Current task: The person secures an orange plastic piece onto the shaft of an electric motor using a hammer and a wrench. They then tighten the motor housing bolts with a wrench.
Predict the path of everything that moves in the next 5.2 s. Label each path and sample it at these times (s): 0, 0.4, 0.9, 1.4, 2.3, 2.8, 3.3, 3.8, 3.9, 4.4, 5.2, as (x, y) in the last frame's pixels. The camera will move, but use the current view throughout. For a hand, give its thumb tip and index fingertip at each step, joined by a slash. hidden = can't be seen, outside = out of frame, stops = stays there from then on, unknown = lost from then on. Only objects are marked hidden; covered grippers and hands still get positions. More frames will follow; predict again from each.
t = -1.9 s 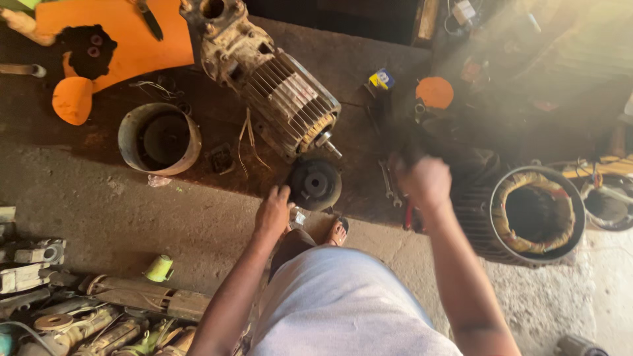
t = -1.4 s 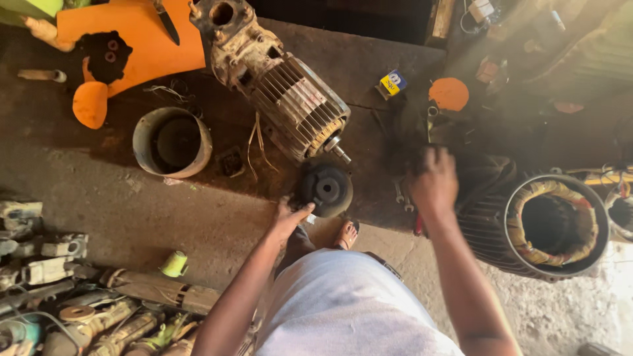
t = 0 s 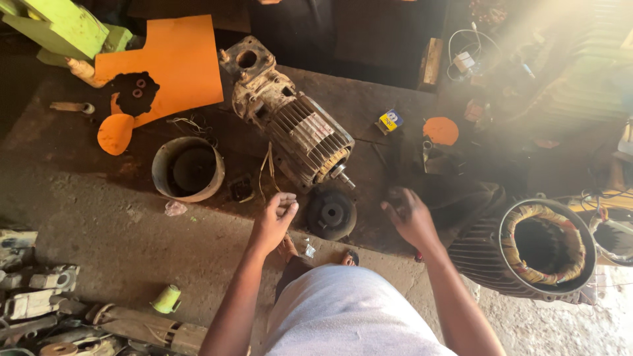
round black motor end cover: (331, 215) (331, 215) (331, 215) (331, 215) (331, 215) (321, 223) (363, 223) (365, 224) stops
left hand: (295, 205)/(294, 198) (280, 215)/(279, 209) (290, 196)/(286, 185) (277, 86)/(247, 49) (287, 81)/(279, 54) (307, 112)/(297, 96) (301, 133)/(304, 125) stops
right hand: (384, 205)/(393, 190) (376, 175)/(385, 161) (344, 205)/(354, 199) (348, 193)/(356, 190) (324, 213)/(336, 214) (313, 254)/(321, 212) (354, 249)/(362, 206) stops

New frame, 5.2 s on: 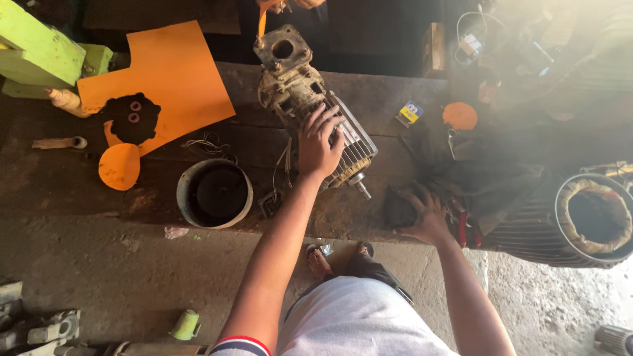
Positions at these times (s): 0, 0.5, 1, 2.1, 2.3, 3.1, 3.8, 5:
long orange plastic strip: (265, 10) (265, 10) (265, 10) (265, 10) (265, 10) (265, 10) (265, 10) (291, 123)
left hand: (338, 131)/(341, 122) (337, 131)/(341, 123) (335, 131)/(339, 123) (333, 128)/(339, 122) (334, 129)/(340, 122) (334, 132)/(337, 122) (264, 119)/(249, 106) (330, 127)/(309, 106)
right hand: (396, 239)/(400, 196) (396, 237)/(400, 194) (395, 236)/(399, 194) (394, 235)/(398, 194) (395, 235)/(398, 194) (401, 219)/(408, 192) (429, 204)/(428, 181) (417, 210)/(411, 192)

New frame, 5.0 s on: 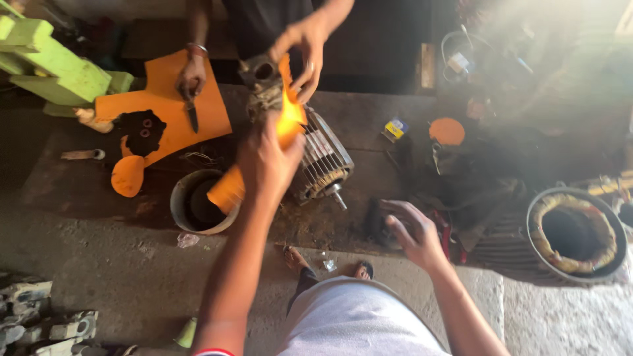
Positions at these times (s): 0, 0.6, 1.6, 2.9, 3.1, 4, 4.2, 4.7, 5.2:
long orange plastic strip: (277, 133) (365, 191) (333, 182) (323, 180) (320, 181) (323, 180) (324, 180) stops
left hand: (300, 136)/(281, 117) (337, 221)/(342, 216) (320, 207)/(317, 190) (318, 205)/(308, 204) (317, 204)/(313, 203) (304, 202)/(311, 195) (308, 202)/(309, 196) (317, 203)/(314, 200) (321, 201)/(323, 201)
right hand: (387, 219)/(384, 202) (364, 200)/(354, 186) (346, 183)/(337, 169) (344, 186)/(340, 172) (346, 183)/(337, 173) (347, 198)/(342, 194) (348, 194)/(348, 184) (347, 192)/(350, 171) (346, 184)/(352, 175)

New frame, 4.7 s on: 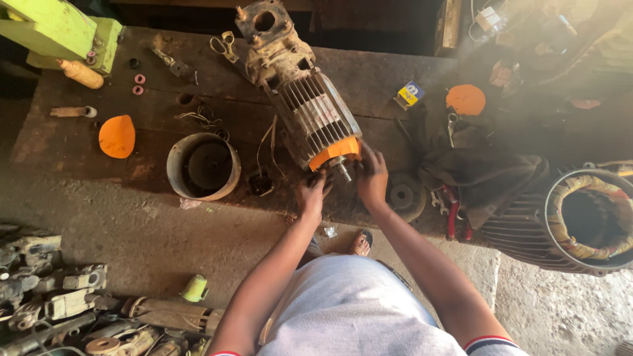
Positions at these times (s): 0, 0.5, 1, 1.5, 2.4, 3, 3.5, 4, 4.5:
round black motor end cover: (404, 197) (404, 197) (404, 197) (404, 197) (401, 198) (398, 203) (394, 213) (396, 200) (366, 183)
left hand: (324, 175)/(321, 171) (328, 173)/(330, 173) (326, 171)/(310, 173) (324, 169)/(313, 171) (331, 200)/(325, 194) (382, 213)/(370, 202) (372, 230)/(372, 219) (400, 216)/(395, 213) (339, 193)/(344, 171)
right hand: (357, 164)/(360, 143) (356, 156)/(362, 146) (359, 153)/(361, 145) (357, 152)/(360, 143) (404, 203)/(425, 179) (387, 229)/(418, 189) (394, 243)/(412, 194) (369, 223)/(399, 194) (333, 206)/(386, 169)

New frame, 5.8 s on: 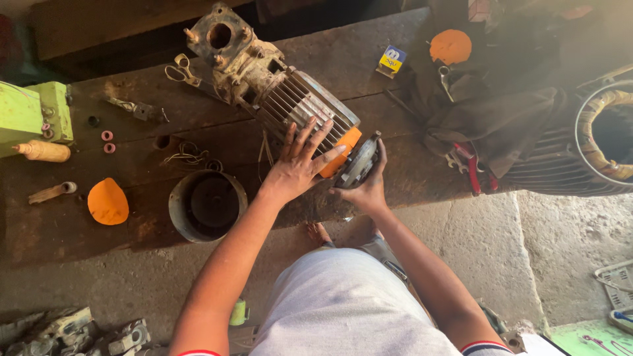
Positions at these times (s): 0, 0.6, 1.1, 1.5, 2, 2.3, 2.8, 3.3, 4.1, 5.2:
finned electric motor with pump head: (287, 101) (287, 101) (287, 101) (287, 101) (287, 101) (287, 101) (287, 101) (287, 101) (287, 101) (280, 90)
round black motor end cover: (359, 163) (350, 164) (345, 155) (344, 156) (340, 157) (340, 157) (340, 165) (340, 166) (334, 160) (347, 124)
long orange plastic strip: (342, 150) (345, 146) (331, 140) (331, 140) (331, 140) (331, 140) (331, 140) (331, 140) (331, 140) (321, 97)
left hand: (324, 174)/(344, 147) (314, 169)/(342, 146) (324, 173)/(342, 144) (321, 186)/(336, 146) (324, 179)/(326, 153) (330, 176)/(326, 155) (325, 197)/(329, 187) (327, 191)/(331, 178) (328, 190)/(308, 149) (345, 155)/(341, 103)
right hand: (330, 193)/(381, 140) (326, 197)/(370, 139) (325, 186)/(370, 132) (326, 185)/(362, 126) (326, 183)/(364, 127) (326, 182)/(359, 128) (353, 168)/(356, 137) (359, 164)/(354, 139) (324, 187)/(360, 134) (341, 161)/(367, 98)

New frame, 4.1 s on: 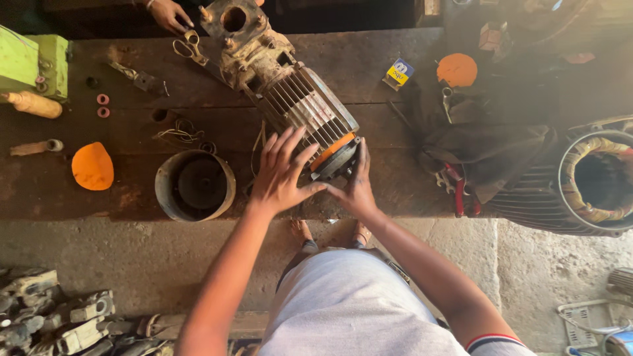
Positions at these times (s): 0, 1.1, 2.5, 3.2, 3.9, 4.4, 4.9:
finned electric motor with pump head: (291, 96) (289, 68) (304, 95) (313, 104) (317, 99) stops
round black motor end cover: (336, 160) (356, 127) (375, 145) (385, 156) stops
long orange plastic strip: (332, 150) (338, 96) (366, 147) (376, 151) (377, 143) stops
metal hammer: hidden hidden (462, 113) (409, 194) (413, 163) (408, 177) (407, 165)
left hand: (325, 188)/(312, 145) (348, 156)/(353, 104) (362, 167)/(368, 119) (370, 178)/(379, 123) (374, 169)/(380, 121) stops
right hand: (321, 185)/(366, 138) (342, 161)/(379, 103) (480, 86)/(483, 83) (393, 215)/(400, 205) (391, 185)/(388, 183) (391, 197)/(388, 199) (387, 184)/(392, 181)

